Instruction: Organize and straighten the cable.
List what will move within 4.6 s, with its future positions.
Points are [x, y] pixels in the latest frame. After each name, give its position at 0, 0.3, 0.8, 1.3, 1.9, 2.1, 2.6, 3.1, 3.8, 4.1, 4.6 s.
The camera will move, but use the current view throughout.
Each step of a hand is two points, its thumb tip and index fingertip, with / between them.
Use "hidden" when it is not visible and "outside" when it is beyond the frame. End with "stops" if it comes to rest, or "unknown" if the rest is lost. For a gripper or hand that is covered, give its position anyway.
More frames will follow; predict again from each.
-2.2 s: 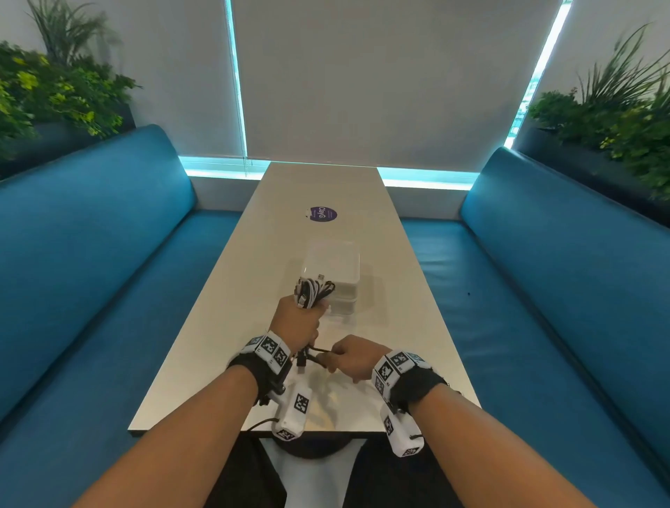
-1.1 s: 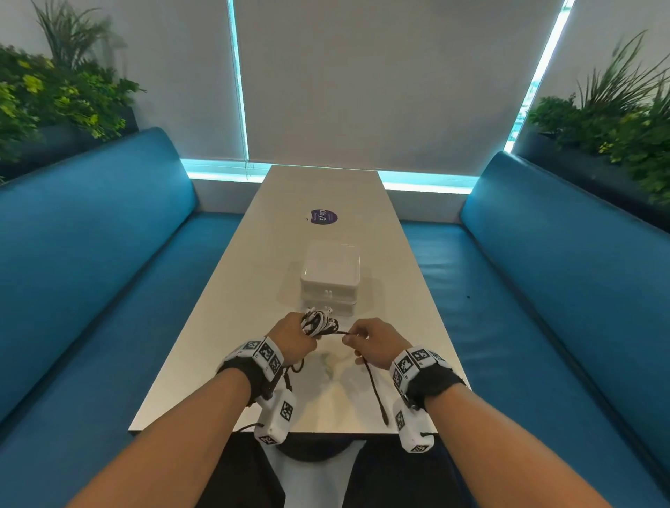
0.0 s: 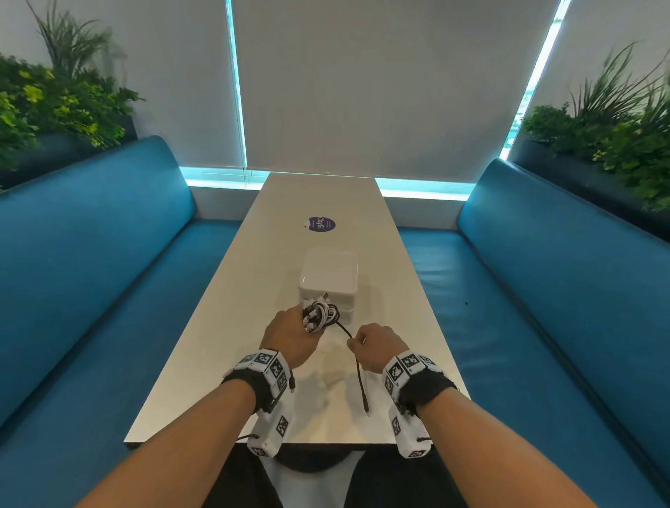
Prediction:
black and white cable bundle: [318, 315] [327, 325] [336, 334] [318, 339] [337, 384] [335, 369] [323, 371] [327, 361] [332, 348] [324, 333] [326, 337]
left hand: [326, 322]/[319, 319] [335, 332]/[329, 335] [342, 352]/[342, 344] [318, 349]/[313, 345] [328, 365]/[331, 353] [324, 364]/[332, 348] [305, 379]/[309, 370] [308, 359]/[313, 354] [302, 348]/[317, 336] [310, 329]/[318, 323] [308, 331]/[315, 326]
right hand: [347, 341]/[354, 349] [341, 342]/[336, 354] [345, 342]/[331, 341] [347, 345]/[332, 346] [313, 391]/[326, 384] [325, 400]/[328, 385] [326, 393]/[329, 382] [324, 386]/[328, 363] [323, 372]/[327, 366] [324, 352]/[325, 351] [312, 363]/[322, 345]

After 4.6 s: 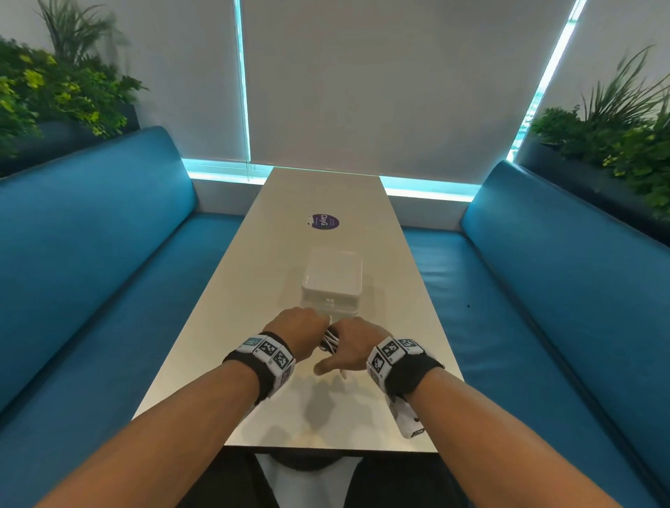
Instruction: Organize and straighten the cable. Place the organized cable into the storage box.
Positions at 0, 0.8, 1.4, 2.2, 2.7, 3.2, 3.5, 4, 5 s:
black and white cable bundle: [330, 339] [321, 340] [332, 346] [332, 293] [315, 288] [319, 303] [320, 304] [319, 304] [341, 325]
white storage box with clear drawers: [333, 281] [333, 281] [333, 281] [333, 281] [333, 281] [336, 295] [337, 292] [337, 295] [335, 299]
left hand: [312, 333]/[318, 328] [304, 334]/[311, 326] [315, 346]/[321, 341] [311, 346]/[304, 336] [323, 344]/[308, 350] [335, 342]/[324, 359] [332, 339]/[324, 361] [324, 344]/[304, 355] [317, 358]/[302, 283]
right hand: [315, 366]/[326, 348] [312, 352]/[324, 344] [330, 354]/[339, 351] [334, 305]/[336, 291] [329, 298]/[327, 292] [334, 318]/[331, 311] [333, 318]/[331, 310] [333, 318]/[330, 309] [358, 341]/[354, 334]

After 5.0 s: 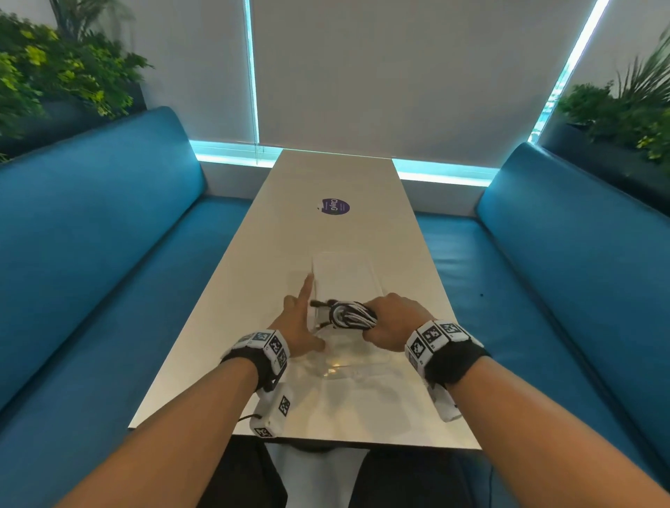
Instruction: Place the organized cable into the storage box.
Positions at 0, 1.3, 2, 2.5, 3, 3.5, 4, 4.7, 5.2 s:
black and white cable bundle: [351, 315] [333, 336] [334, 336] [332, 334] [330, 332] [336, 330] [339, 333] [341, 333] [344, 337]
left hand: [326, 349]/[311, 271] [326, 351]/[327, 281] [324, 348]/[327, 279] [323, 347]/[326, 274] [321, 348]/[325, 275] [315, 309]/[321, 281] [325, 306]/[340, 278] [326, 305]/[341, 281] [327, 308]/[342, 288]
right hand: [369, 333]/[365, 325] [344, 340]/[350, 334] [328, 333]/[337, 336] [329, 325]/[340, 325] [337, 337]/[339, 336] [348, 328]/[353, 326] [352, 327]/[355, 322] [362, 326]/[361, 314] [349, 328]/[377, 336]

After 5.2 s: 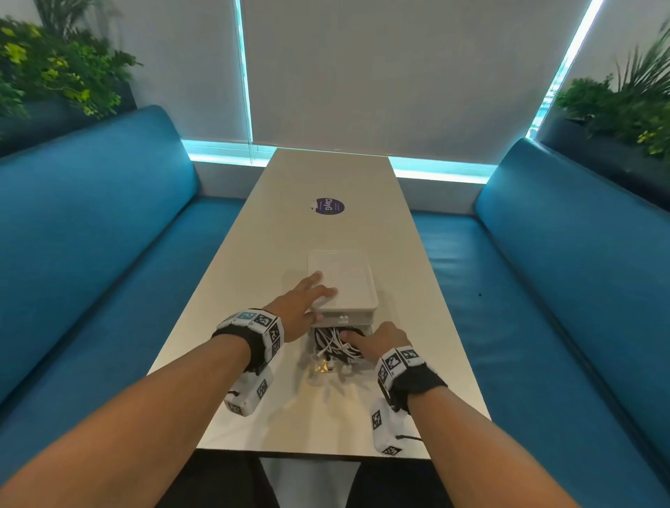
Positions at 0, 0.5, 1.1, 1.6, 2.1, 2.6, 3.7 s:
left hand: [318, 313]/[334, 292] [317, 315]/[335, 294] [317, 316]/[334, 296] [316, 317]/[334, 296] [318, 316]/[334, 295] [317, 316]/[336, 297] [311, 324]/[320, 277]
right hand: [341, 334]/[371, 342] [329, 362]/[346, 352] [331, 341]/[353, 343] [312, 350]/[356, 343] [348, 339]/[373, 360] [340, 337]/[360, 341] [349, 343]/[368, 327]

